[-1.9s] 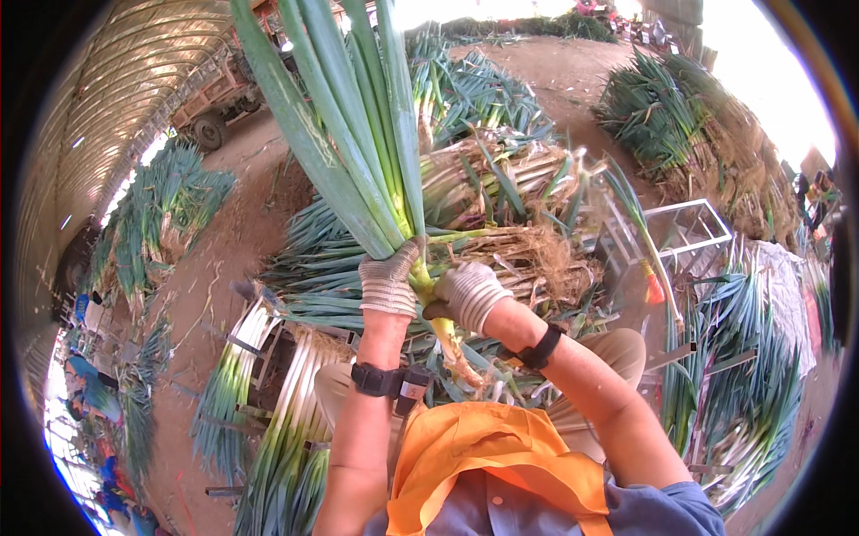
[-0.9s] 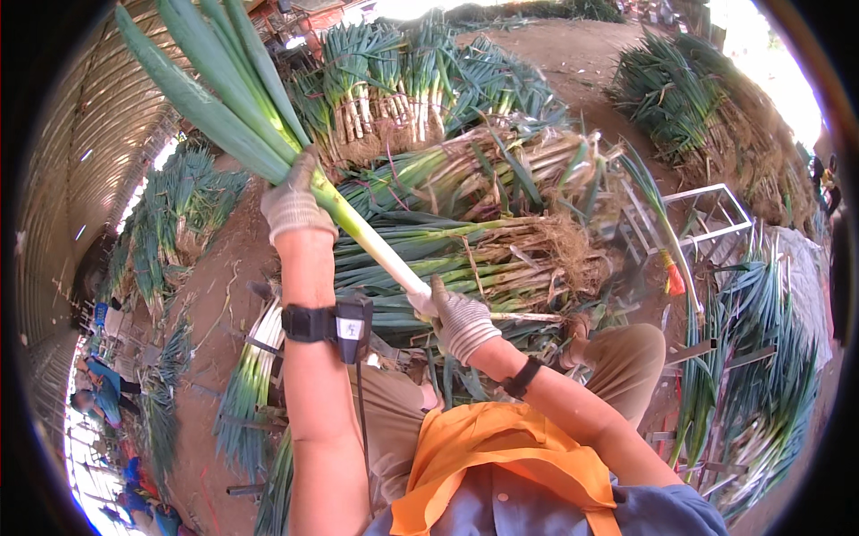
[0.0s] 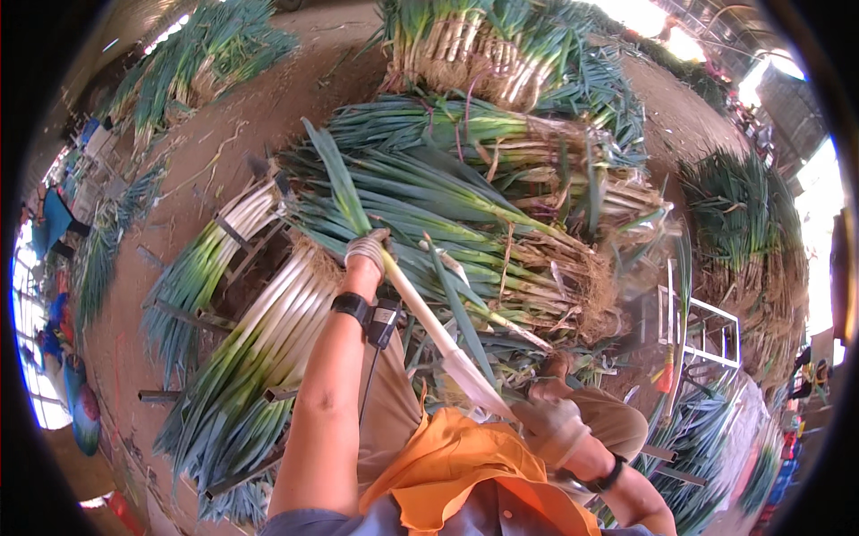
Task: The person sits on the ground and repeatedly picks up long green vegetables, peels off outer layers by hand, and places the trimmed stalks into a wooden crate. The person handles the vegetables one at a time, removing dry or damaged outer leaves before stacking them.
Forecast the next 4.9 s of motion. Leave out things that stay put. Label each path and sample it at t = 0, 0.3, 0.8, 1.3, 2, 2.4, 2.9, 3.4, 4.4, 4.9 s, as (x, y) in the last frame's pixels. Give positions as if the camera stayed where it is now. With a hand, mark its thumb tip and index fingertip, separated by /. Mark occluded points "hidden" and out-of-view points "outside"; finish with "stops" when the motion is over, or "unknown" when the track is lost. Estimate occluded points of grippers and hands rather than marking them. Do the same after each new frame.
thick green onion with broad leaves: (376, 251) (345, 241) (384, 245) (406, 246) (414, 241) (422, 244) (421, 222) (435, 228) (392, 220) (384, 207)
left hand: (386, 228)/(383, 235) (354, 218)/(354, 229) (399, 225)/(390, 226) (421, 228)/(421, 234) (421, 222)/(419, 229) (430, 225)/(424, 231) (428, 197)/(427, 204) (443, 219)/(453, 211) (370, 194)/(403, 194) (355, 189)/(396, 183)
right hand: (521, 423)/(515, 416) (597, 466)/(587, 468) (476, 373)/(487, 347) (489, 383)/(489, 361) (507, 386)/(517, 349) (493, 360)/(498, 356) (489, 436)/(481, 434) (492, 370)/(481, 347) (531, 405)/(536, 402) (469, 372)/(468, 359)

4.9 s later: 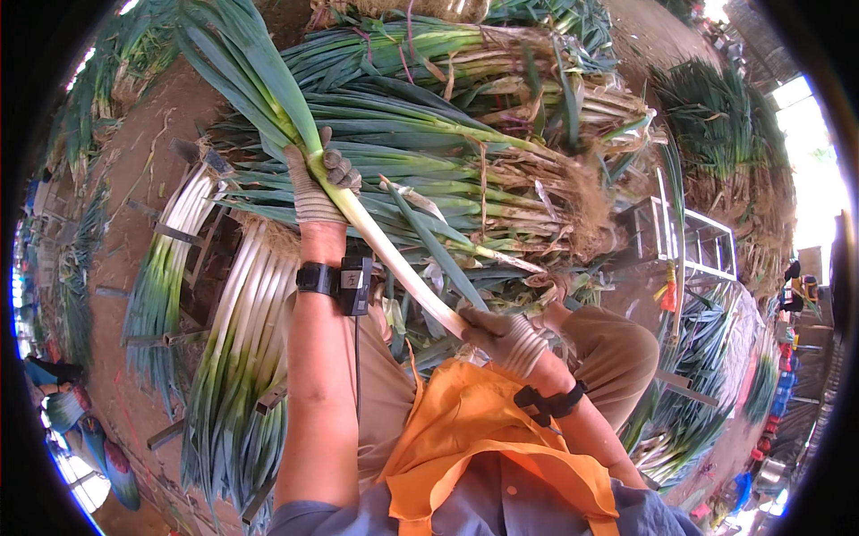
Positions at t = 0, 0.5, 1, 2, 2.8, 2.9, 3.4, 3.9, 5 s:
thick green onion with broad leaves: (322, 165) (328, 160) (334, 158) (346, 163) (200, 395) (219, 377) (224, 369) (194, 394) (204, 353)
left hand: (282, 153)/(331, 131) (280, 142)/(341, 112) (290, 137)/(353, 110) (299, 143)/(355, 122) (191, 407)/(189, 388) (215, 398)/(219, 382) (223, 377)/(224, 360) (194, 446)/(187, 432) (216, 385)/(196, 381)
right hand: (467, 334)/(462, 317) (461, 330)/(455, 319) (452, 322)/(453, 318) (483, 310)/(487, 271) (486, 208)/(485, 205) (479, 238)/(479, 234) (290, 270)/(263, 257) (245, 299)/(246, 296) (258, 258)/(259, 255)

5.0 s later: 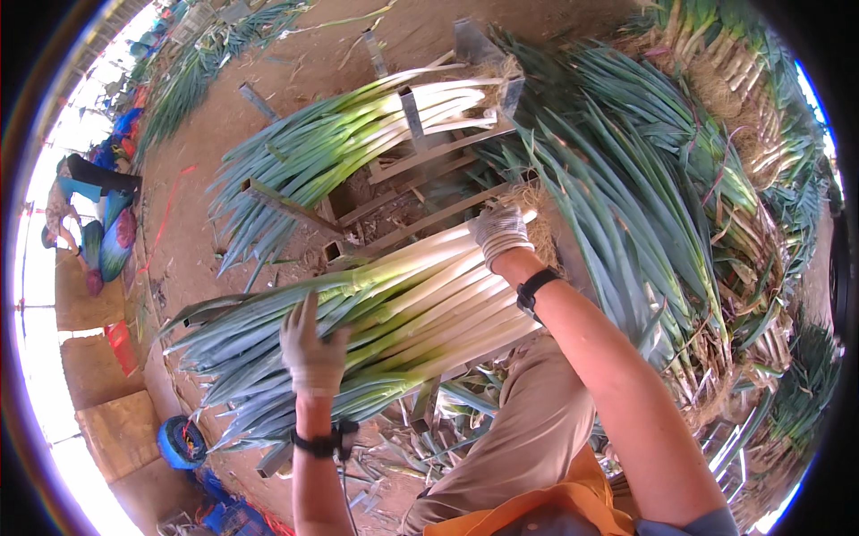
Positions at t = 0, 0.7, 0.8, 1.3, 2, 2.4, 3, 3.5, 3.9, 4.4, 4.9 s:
thick green onion with broad leaves: (352, 281) (359, 269) (372, 264) (377, 258) (377, 258) hidden hidden hidden hidden hidden hidden
slender green onion: hidden hidden hidden (629, 371) (624, 353) (700, 394) (761, 484) (747, 448) (773, 433) (759, 421) (767, 455)
left hand: (339, 325)/(313, 300) (358, 284)/(344, 262) (355, 280)/(343, 259) (320, 265)/(308, 244) (631, 386)/(627, 382) (724, 372)/(715, 360) (775, 490)/(785, 455) (774, 481)/(788, 430) unknown
right hand: (484, 229)/(483, 224) (464, 223)/(465, 214) (467, 232)/(470, 227) (648, 389)/(645, 389) (619, 399)/(618, 392) (653, 460)/(668, 448) (647, 430)/(644, 428) (714, 453)/(733, 427) (655, 467)/(669, 445) (661, 482)/(670, 467) (665, 497)/(671, 481)

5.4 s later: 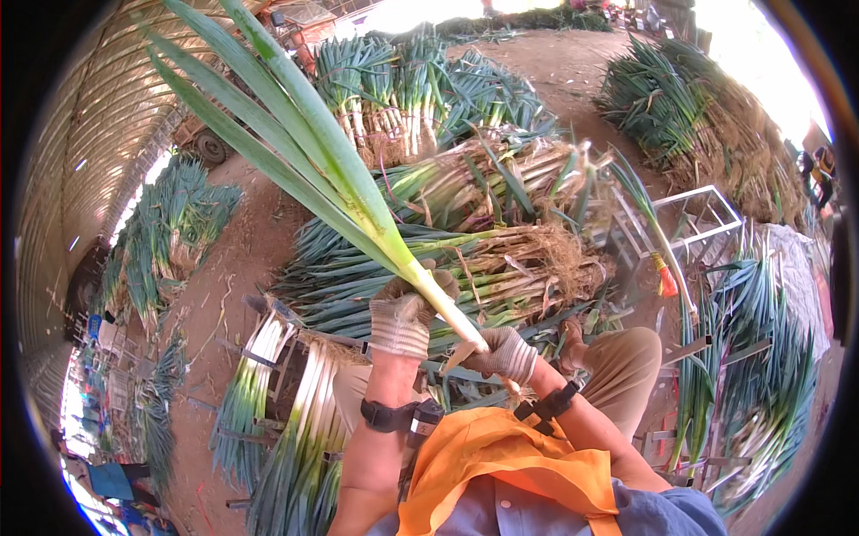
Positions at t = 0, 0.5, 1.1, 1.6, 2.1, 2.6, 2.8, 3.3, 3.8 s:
slender green onion: (405, 267) (404, 300) (356, 281) (330, 251) (322, 241) (362, 241) (383, 260) (391, 262) (340, 247)
left hand: (427, 287)/(425, 264) (444, 313)/(457, 302) (361, 297)/(385, 236) (346, 223)/(338, 204) (338, 219)/(323, 200) (360, 233)/(358, 207) (389, 250)/(395, 226) (406, 249)/(391, 239) (347, 230)/(329, 221)
right hand: (462, 362)/(459, 352) (475, 395)/(469, 393) (452, 341)/(442, 334) (477, 348)/(486, 342) (495, 379)/(495, 371) (432, 330)/(425, 294) (440, 337)/(432, 312) (466, 322)/(467, 309) (510, 345)/(507, 341)

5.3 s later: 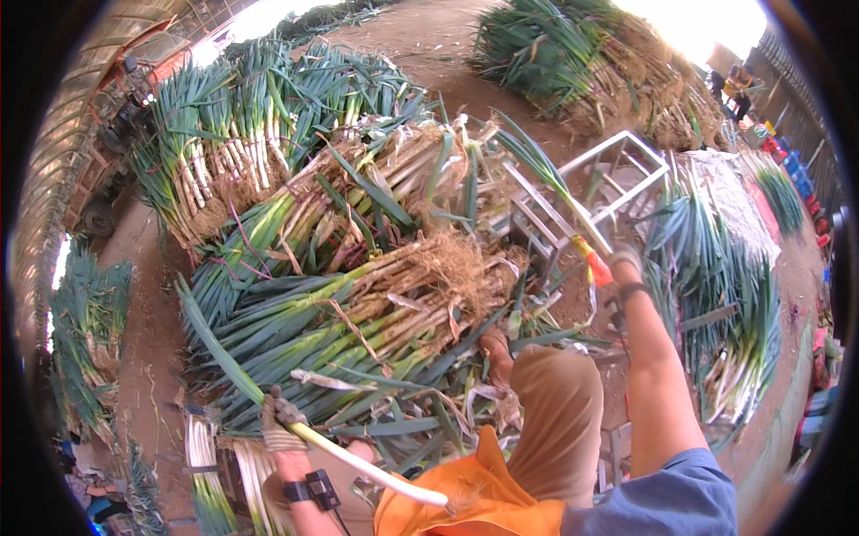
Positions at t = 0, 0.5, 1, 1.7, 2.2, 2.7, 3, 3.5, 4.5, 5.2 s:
slender green onion: (282, 417) (318, 374) (385, 345) outside outside outside outside outside outside hidden
trimmed green onion with white stalk: (569, 200) (555, 182) (393, 283) outside outside outside outside outside outside hidden
left hand: (261, 397)/(272, 390) (306, 361)/(323, 349) (379, 340)/(390, 320) outside outside outside outside/(314, 533) outside outside/(304, 528) outside
right hand: (599, 253)/(606, 254) (597, 238)/(597, 240) (505, 401)/(502, 379) (276, 473)/(239, 462) (290, 495)/(290, 490) (303, 463)/(306, 459) (268, 471)/(268, 465) (434, 374)/(434, 367) (484, 395)/(481, 385) (285, 494)/(286, 488)

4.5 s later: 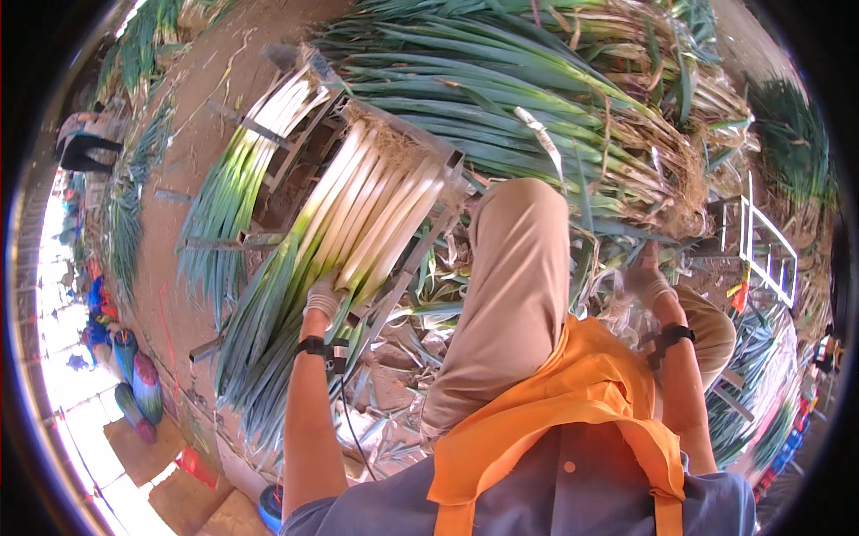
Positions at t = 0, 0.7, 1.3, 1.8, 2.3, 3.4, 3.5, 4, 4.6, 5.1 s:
green onion with splayed leaves: hidden hidden hidden hidden hidden (592, 102) (588, 108) (590, 172) (583, 178) (641, 124)
left hand: (348, 292)/(338, 267) (350, 304)/(349, 304) (350, 311)/(331, 293) (358, 315)/(346, 291) (351, 314)/(338, 299) (585, 179)/(586, 176) (580, 170)/(580, 168) (579, 179)/(593, 184) (581, 206)/(597, 216) (685, 120)/(675, 97)
right hand: (627, 283)/(626, 273) (380, 216)/(380, 210) (387, 226)/(384, 222) (383, 215)/(385, 215) (394, 217)/(398, 218) (656, 143)/(658, 143) (652, 155)/(655, 157) (597, 273)/(600, 265) (603, 253)/(601, 242) (646, 234)/(629, 241)

